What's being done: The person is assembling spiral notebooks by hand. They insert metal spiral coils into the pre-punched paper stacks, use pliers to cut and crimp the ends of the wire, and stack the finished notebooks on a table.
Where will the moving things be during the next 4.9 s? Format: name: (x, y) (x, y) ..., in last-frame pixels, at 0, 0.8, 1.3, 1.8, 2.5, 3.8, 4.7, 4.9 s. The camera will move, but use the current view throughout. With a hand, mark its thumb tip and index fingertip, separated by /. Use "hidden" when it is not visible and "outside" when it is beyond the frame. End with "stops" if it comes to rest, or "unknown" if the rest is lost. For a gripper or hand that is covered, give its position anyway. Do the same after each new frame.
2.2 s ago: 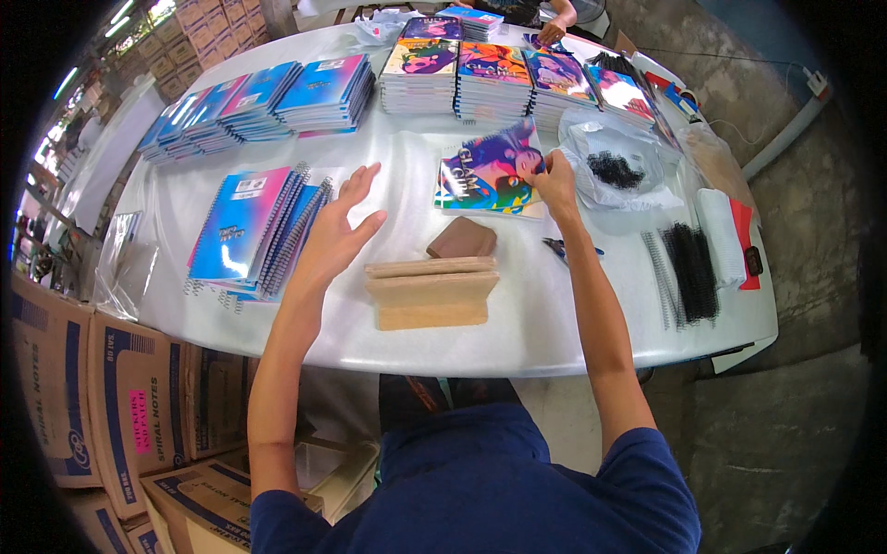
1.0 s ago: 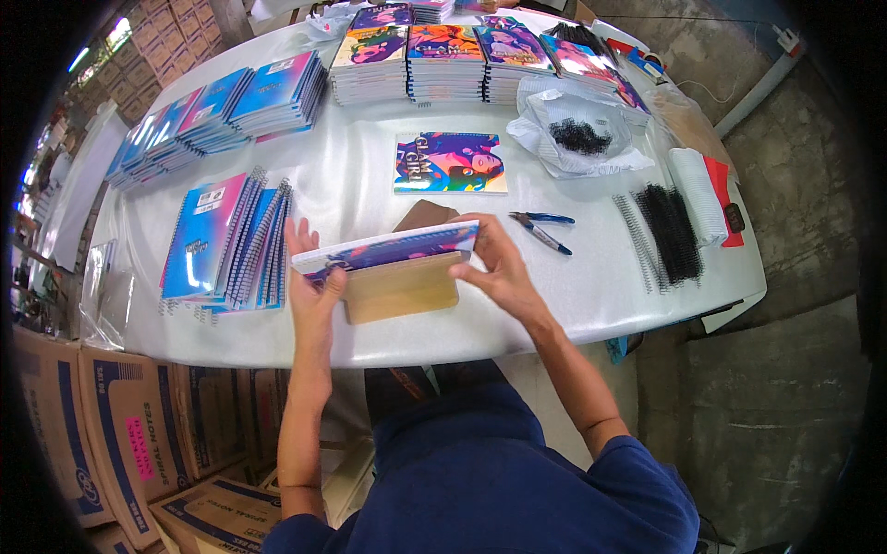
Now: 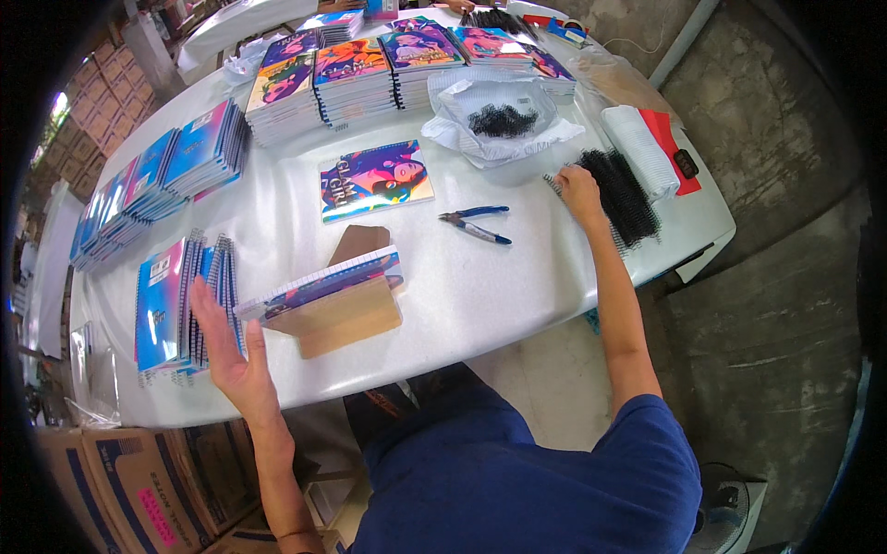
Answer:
Glam Girl notebook: (322, 285) (316, 294) (315, 295) (317, 297) (321, 299) (338, 284) (340, 279) (348, 275)
black spiral coil: (585, 215) (442, 239) (444, 243) (445, 250) (439, 270) (411, 256) (364, 267) (360, 266)
brown rubber pad: (360, 244) (360, 244) (360, 244) (360, 244) hidden (356, 242) (310, 262) (307, 264)
left hand: (255, 319)/(194, 286) (392, 263)/(392, 213) (394, 268)/(390, 216) (406, 276)/(403, 222) (406, 289)/(382, 215) (353, 289)/(305, 212) (291, 299)/(226, 270) (296, 293)/(248, 264)
right hand: (558, 177)/(563, 177) (416, 252)/(411, 245) (416, 251)/(410, 243) (421, 267)/(421, 251) (393, 247)/(371, 240) (382, 230)/(358, 243) (327, 244)/(322, 258) (323, 255)/(321, 259)

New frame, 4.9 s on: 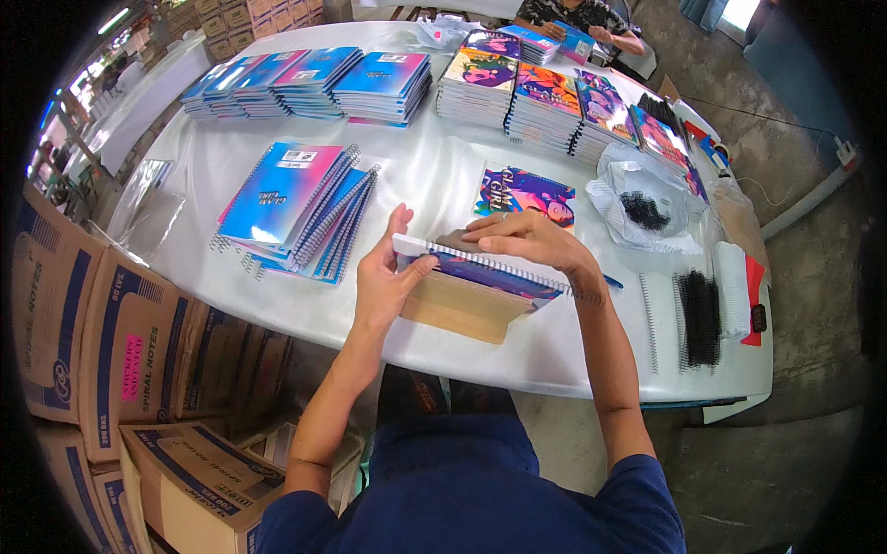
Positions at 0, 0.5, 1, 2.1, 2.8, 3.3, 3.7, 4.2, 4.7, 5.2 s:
Glam Girl notebook: (478, 271) (487, 278) (497, 266) (460, 249) (451, 254) (288, 110) (289, 187) stops
Glam Girl notebook: (527, 198) (527, 198) (527, 198) (527, 198) (527, 198) (527, 198) (522, 202) (518, 206) (531, 203) (507, 200)
black spiral coil: (513, 271) (505, 268) (516, 254) (511, 267) (500, 279) (285, 109) (320, 193) (333, 188) (333, 188) hidden
brown rubber pad: (464, 242) (463, 229) (526, 243) (522, 260) stops
blue-handled pliers: (610, 281) (610, 281) (610, 281) (514, 338) (493, 340) (586, 265) (586, 273) stops
left hand: (436, 261)/(400, 209) (436, 258)/(417, 219) (437, 219)/(451, 198) (475, 310)/(505, 265) (454, 303)/(487, 264) (258, 157)/(264, 100) (301, 250)/(299, 188) (405, 236)/(420, 185) (466, 206)/(462, 149) (444, 197)/(445, 154)
right hand: (492, 245)/(476, 246) (490, 233)/(468, 235) (518, 271)/(520, 246) (511, 359)/(515, 321) (511, 354)/(501, 343) (583, 266)/(588, 248) (552, 204)/(563, 190) (557, 214)/(555, 185) (560, 208)/(566, 182) (570, 245)/(578, 209)

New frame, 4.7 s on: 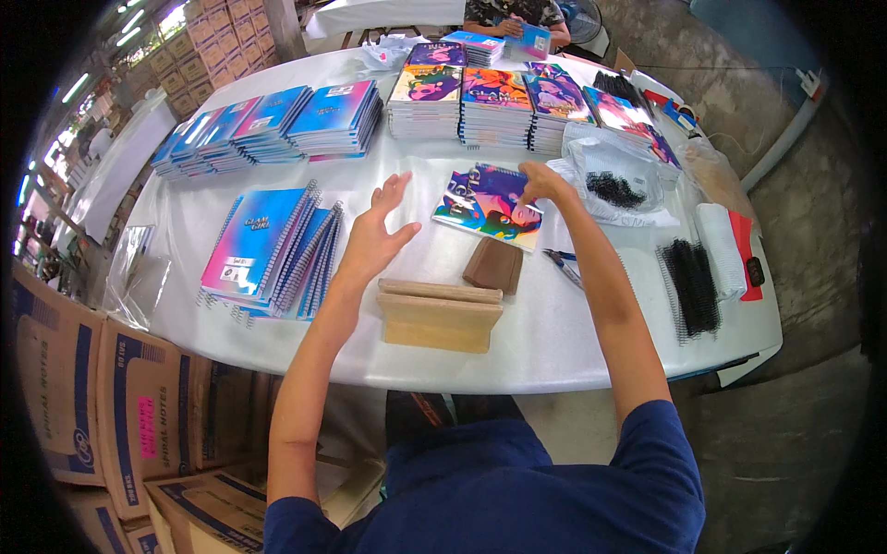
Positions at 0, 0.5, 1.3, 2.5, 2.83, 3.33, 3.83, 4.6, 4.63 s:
Glam Girl notebook: (491, 205) (449, 215) (435, 293) (438, 297) (435, 305) (432, 296) (429, 296) (441, 294) (439, 295)
black spiral coil: (627, 302) (627, 302) (627, 302) (562, 304) (568, 322) (544, 307) (539, 305) (523, 292) (522, 290)
brown rubber pad: (493, 266) (493, 266) (493, 266) (493, 266) (493, 266) (518, 287) (508, 285) (463, 274) (460, 271)
left hand: (419, 227)/(403, 172) (380, 229)/(379, 185) (376, 310)/(331, 249) (520, 309)/(524, 262) (518, 328)/(529, 280) (509, 311)/(510, 230) (498, 312)/(494, 225) (455, 307)/(440, 216) (453, 306)/(439, 215)
right hand: (520, 204)/(521, 177) (517, 244)/(518, 207) (529, 311)/(540, 266) (533, 307)/(535, 292) (534, 284)/(526, 277) (549, 286)/(523, 274) (544, 290)/(518, 277) (498, 278)/(473, 268) (493, 274)/(470, 264)

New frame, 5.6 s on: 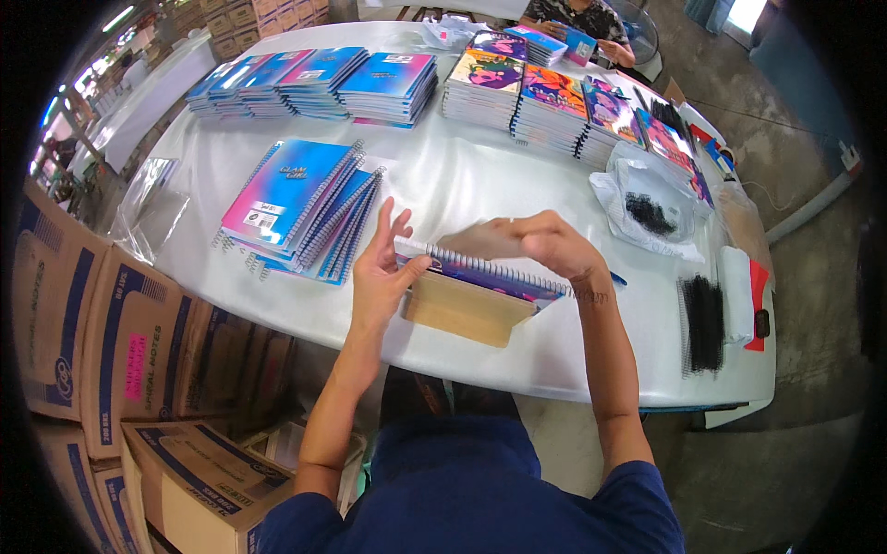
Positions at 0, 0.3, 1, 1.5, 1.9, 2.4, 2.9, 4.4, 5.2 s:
Glam Girl notebook: (481, 276) (481, 277) (451, 227) (449, 245) (445, 245) (442, 246) (263, 106) (299, 207) (329, 234)
black spiral coil: (513, 274) (490, 269) (480, 190) (500, 260) (497, 258) (493, 259) (268, 96) hidden hidden
brown rubber pad: (478, 241) (452, 244) (643, 289) (644, 299) stops
blue-handled pliers: (615, 278) (615, 278) (615, 278) (572, 295) (507, 332) (501, 343) (431, 248) (462, 236) (462, 236)
slotted wooden stand: (464, 309) (464, 309) (464, 309) (464, 309) (464, 309) (464, 309) (503, 251) (510, 238) (510, 238)
stack of blue-pink spiral notebooks: (301, 211) (301, 211) (301, 211) (301, 211) (301, 211) (301, 211) (301, 211) (307, 215) (332, 240)
left hand: (432, 260)/(388, 202) (427, 258)/(392, 207) (361, 161)/(391, 143) (477, 307)/(486, 259) (470, 300)/(486, 253) (452, 296)/(478, 249) (232, 152)/(229, 107) (262, 153)/(293, 177) (301, 161)/(326, 191)
right hand: (504, 250)/(477, 239) (483, 239)/(463, 232) (634, 299)/(642, 286) (561, 315)/(563, 288) (494, 349)/(499, 316) (496, 345)/(483, 331) (417, 261)/(423, 231) (363, 160)/(378, 161) (392, 215)/(411, 213)

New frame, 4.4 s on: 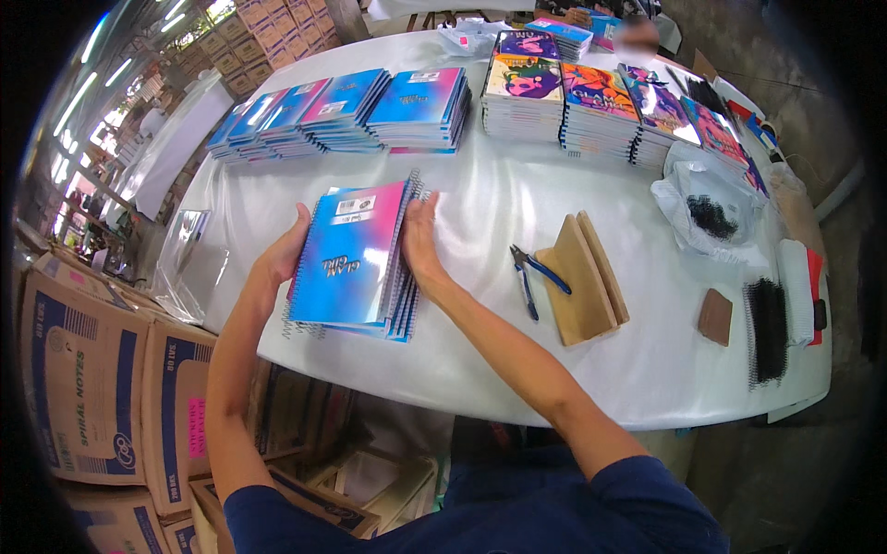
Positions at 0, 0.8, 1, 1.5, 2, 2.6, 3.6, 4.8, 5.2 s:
Glam Girl notebook: (349, 256) (387, 284) (405, 300) (381, 286) (386, 279) (393, 285) (367, 292) (368, 282) (358, 272)
stack of blue-pink spiral notebooks: (359, 265) (391, 291) (407, 305) (394, 297) (398, 293) (406, 300) (389, 309) (392, 298) (392, 291)
left hand: (299, 203)/(337, 222) (343, 209)/(375, 234) (366, 213)/(394, 243) (351, 206)/(384, 235) (371, 194)/(395, 221) (332, 344)/(295, 312) (278, 258)/(291, 256) (344, 204)/(365, 238) (330, 209)/(355, 241)
right hand: (411, 201)/(426, 195) (453, 262)/(471, 250) (475, 291)/(493, 272) (394, 322)/(393, 291) (406, 304)/(408, 276) (415, 206)/(440, 218) (395, 271)/(397, 245) (394, 288)/(409, 243) (465, 284)/(488, 258)

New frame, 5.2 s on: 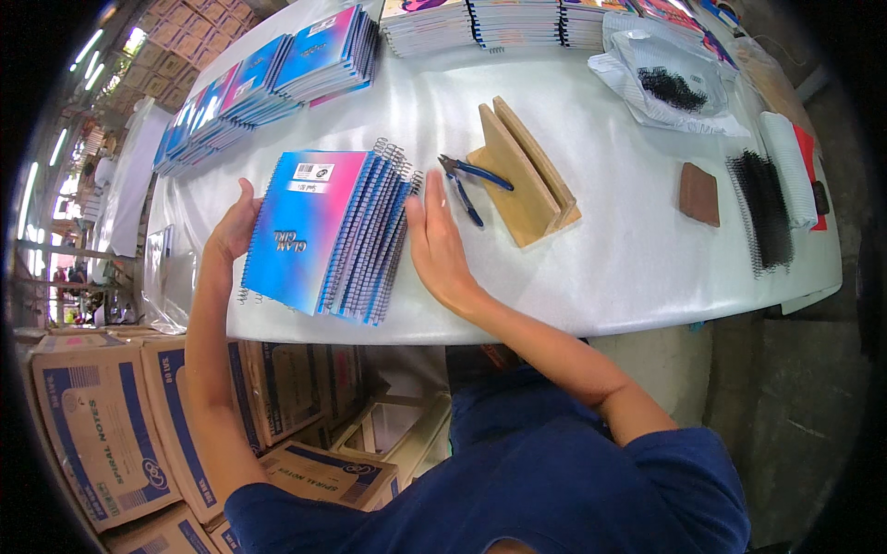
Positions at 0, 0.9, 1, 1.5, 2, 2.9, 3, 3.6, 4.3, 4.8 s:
Glam Girl notebook: (302, 229) (304, 233) (294, 233) (304, 241) (299, 244) (306, 236) (309, 234) (297, 263) stops
blue-handled pliers: (467, 181) (467, 181) (467, 181) (467, 181) (467, 181) (467, 181) (467, 181) (469, 203) (471, 232) (429, 260)
stack of blue-pink spiral notebooks: (328, 235) (322, 236) (316, 237) (318, 248) (316, 250) (331, 240) (333, 240) (331, 269) stops
left hand: (259, 179)/(295, 200) (242, 215)/(292, 215) (243, 216)/(291, 216) (266, 210)/(296, 216) (267, 215)/(292, 228) (275, 213)/(300, 228) (281, 222)/(297, 233) (349, 197)/(346, 157) (406, 201)/(380, 203) (371, 228)/(379, 208)
right hand: (387, 207)/(414, 174) (301, 300)/(297, 251) (293, 301)/(285, 261) (302, 275)/(294, 247) (304, 278)/(295, 248) (372, 281)/(390, 244) (369, 296)/(386, 254) (457, 195)/(454, 167) (465, 253)/(462, 220) (426, 252)/(408, 264)

